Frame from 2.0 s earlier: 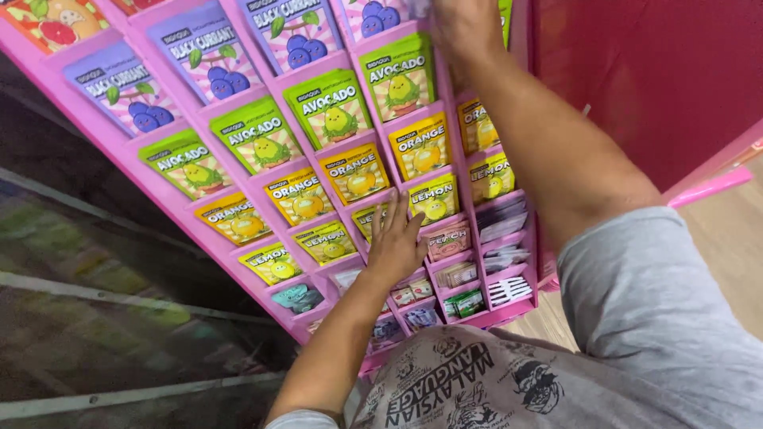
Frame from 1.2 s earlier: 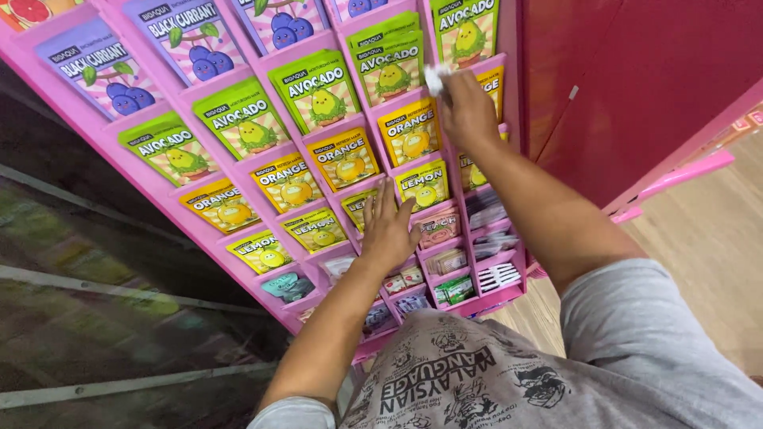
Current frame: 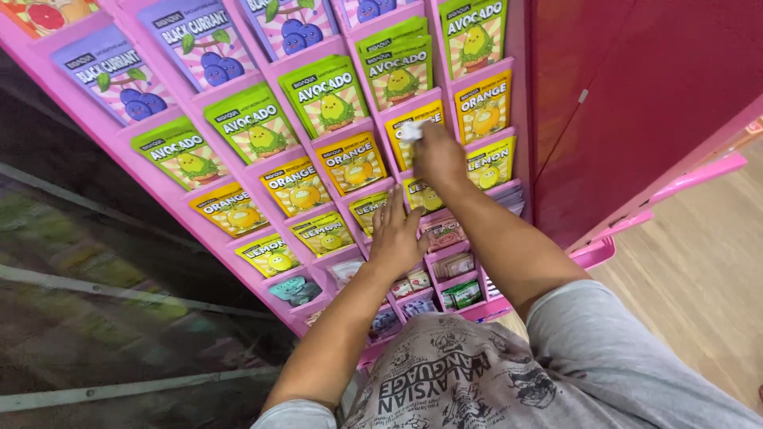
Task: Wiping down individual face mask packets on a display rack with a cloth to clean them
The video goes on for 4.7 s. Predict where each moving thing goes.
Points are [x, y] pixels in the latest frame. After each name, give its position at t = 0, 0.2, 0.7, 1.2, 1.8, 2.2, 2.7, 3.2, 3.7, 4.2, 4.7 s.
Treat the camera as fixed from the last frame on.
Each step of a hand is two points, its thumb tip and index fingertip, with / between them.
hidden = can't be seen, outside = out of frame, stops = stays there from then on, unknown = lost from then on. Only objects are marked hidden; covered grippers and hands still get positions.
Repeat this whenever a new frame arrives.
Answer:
crumpled white wipe: [410, 131] [408, 148] [411, 47] [392, 38] [401, 78] [389, 98] [420, 176] [418, 183] [412, 163] [424, 164] [402, 169]
left hand: [426, 236]/[421, 210] [426, 237]/[421, 213] [379, 205]/[369, 176] [375, 199]/[365, 170] [388, 206]/[378, 181] [391, 210]/[382, 185] [392, 227]/[384, 194] [389, 233]/[385, 199] stops
right hand: [414, 147]/[418, 139] [417, 161]/[422, 150] [409, 70]/[423, 66] [398, 58]/[393, 60] [405, 99]/[407, 86] [407, 116]/[401, 102] [421, 195]/[421, 182] [422, 194]/[420, 183] [408, 185]/[401, 171] [414, 174]/[412, 165] [402, 167]/[411, 162]

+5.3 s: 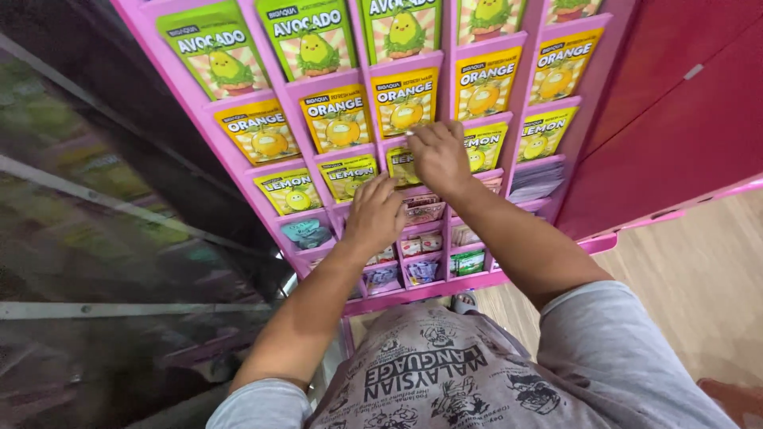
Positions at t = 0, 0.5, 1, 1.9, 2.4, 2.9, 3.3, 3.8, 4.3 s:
crumpled white wipe: [411, 139] [389, 127] [396, 129] [414, 129] [375, 165] [370, 144] [368, 145] [322, 148] [265, 159]
left hand: [404, 207]/[403, 200] [388, 211]/[389, 203] [392, 211]/[395, 204] [369, 172]/[386, 176] [370, 177]/[367, 166] [366, 157]/[370, 149] [360, 155]/[361, 146] [323, 162]/[322, 160] [265, 171]/[262, 165]
right hand: [410, 145]/[409, 143] [398, 150]/[396, 148] [402, 149]/[400, 151] [417, 146]/[410, 134] [391, 194]/[382, 166] [406, 199]/[398, 184] [389, 203]/[382, 198] [351, 203]/[346, 202] [334, 163]/[332, 159]

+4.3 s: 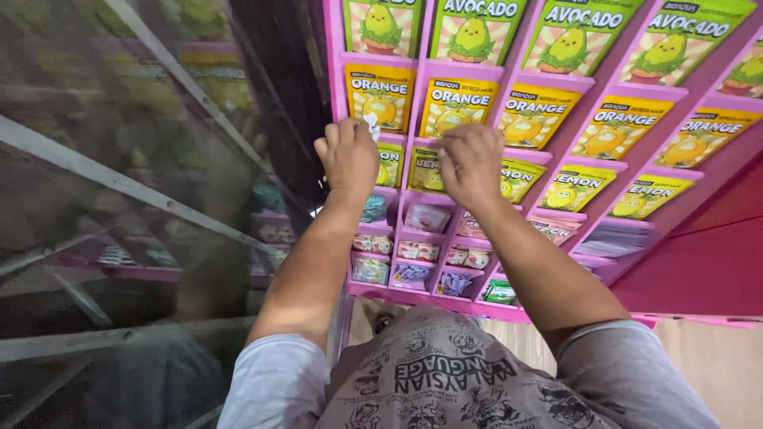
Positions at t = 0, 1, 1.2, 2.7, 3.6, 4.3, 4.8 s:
crumpled white wipe: [371, 125] [370, 129] [399, 134] [372, 180] [419, 187] [433, 190] [492, 206]
left hand: [366, 136]/[367, 129] [361, 137]/[364, 129] [392, 142]/[395, 133] [372, 192]/[377, 183] [399, 216]/[408, 211] [423, 235]/[432, 234] [437, 246]/[447, 242]
right hand: [440, 153]/[438, 148] [413, 197]/[406, 170] [416, 197]/[411, 174] [424, 223]/[422, 212] [419, 196]/[422, 196] [436, 198]/[438, 200] [494, 220]/[497, 216]

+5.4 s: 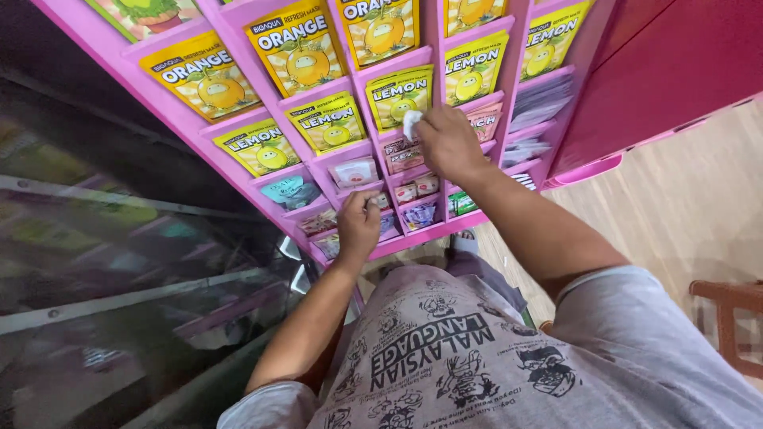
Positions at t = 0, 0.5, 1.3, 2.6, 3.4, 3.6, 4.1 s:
crumpled white wipe: [412, 124] [408, 177] [376, 201] [347, 177] [455, 116] [472, 108] [515, 88]
left hand: [372, 202]/[379, 194] [363, 205]/[367, 200] [378, 201]/[375, 192] [367, 192]/[365, 190] [437, 192]/[442, 185] [440, 194]/[444, 187] [452, 173]/[453, 166]
right hand: [420, 137]/[422, 134] [421, 182]/[417, 177] [389, 206]/[380, 196] [417, 206]/[411, 200] [464, 119]/[462, 108] [448, 125]/[445, 113] [519, 92]/[524, 83]

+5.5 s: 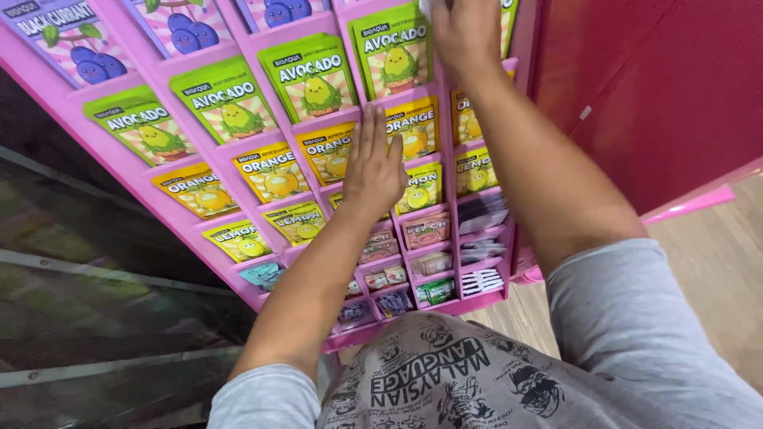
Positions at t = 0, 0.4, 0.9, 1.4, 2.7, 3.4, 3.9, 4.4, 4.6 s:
crumpled white wipe: [427, 8] [418, 0] outside [360, 9] [427, 78] [417, 183] [417, 210] [491, 188] [487, 188]
left hand: [397, 161]/[399, 135] [390, 160]/[394, 139] [393, 170]/[398, 139] [395, 172]/[397, 145] [387, 176]/[397, 159] [404, 185]/[409, 170] [412, 220]/[413, 200] [416, 254]/[420, 237] [415, 260]/[421, 244]
right hand: [439, 8]/[447, 25] outside [426, 2]/outside [367, 11]/[357, 1] [432, 106]/[426, 93] [426, 177]/[420, 166] [411, 219]/[420, 201] [488, 196]/[490, 190] [489, 197]/[489, 192]

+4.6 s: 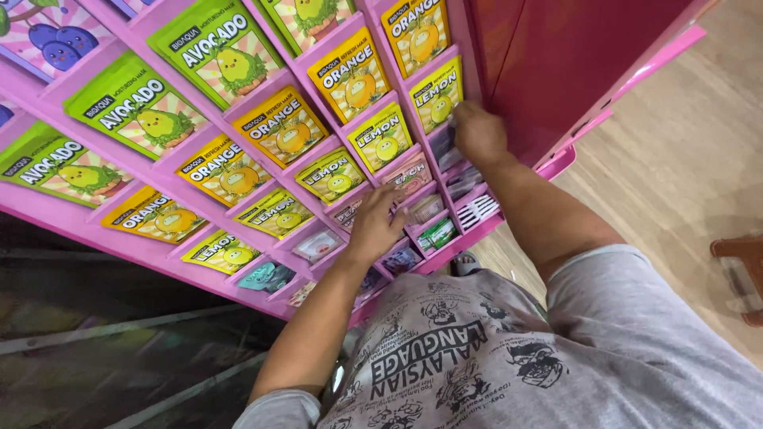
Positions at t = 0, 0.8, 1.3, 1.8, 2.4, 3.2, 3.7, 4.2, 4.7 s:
crumpled white wipe: [454, 113] [422, 145] [384, 179] [414, 234] [452, 238] [529, 247] [496, 277] [444, 300] [388, 287]
left hand: [404, 211]/[405, 193] [431, 182]/[425, 168] [412, 206]/[404, 192] [403, 236]/[402, 228] [437, 240]/[436, 238] [525, 248]/[513, 241] [484, 273]/[480, 275] [417, 292]/[416, 294] [357, 284]/[357, 281]
right hand: [459, 123]/[458, 117] [429, 145]/[422, 139] [392, 177]/[392, 175] [416, 241]/[419, 229] [463, 239]/[461, 242] [528, 250]/[529, 257] [501, 268]/[507, 280] [445, 292]/[450, 304] [395, 281]/[397, 299]

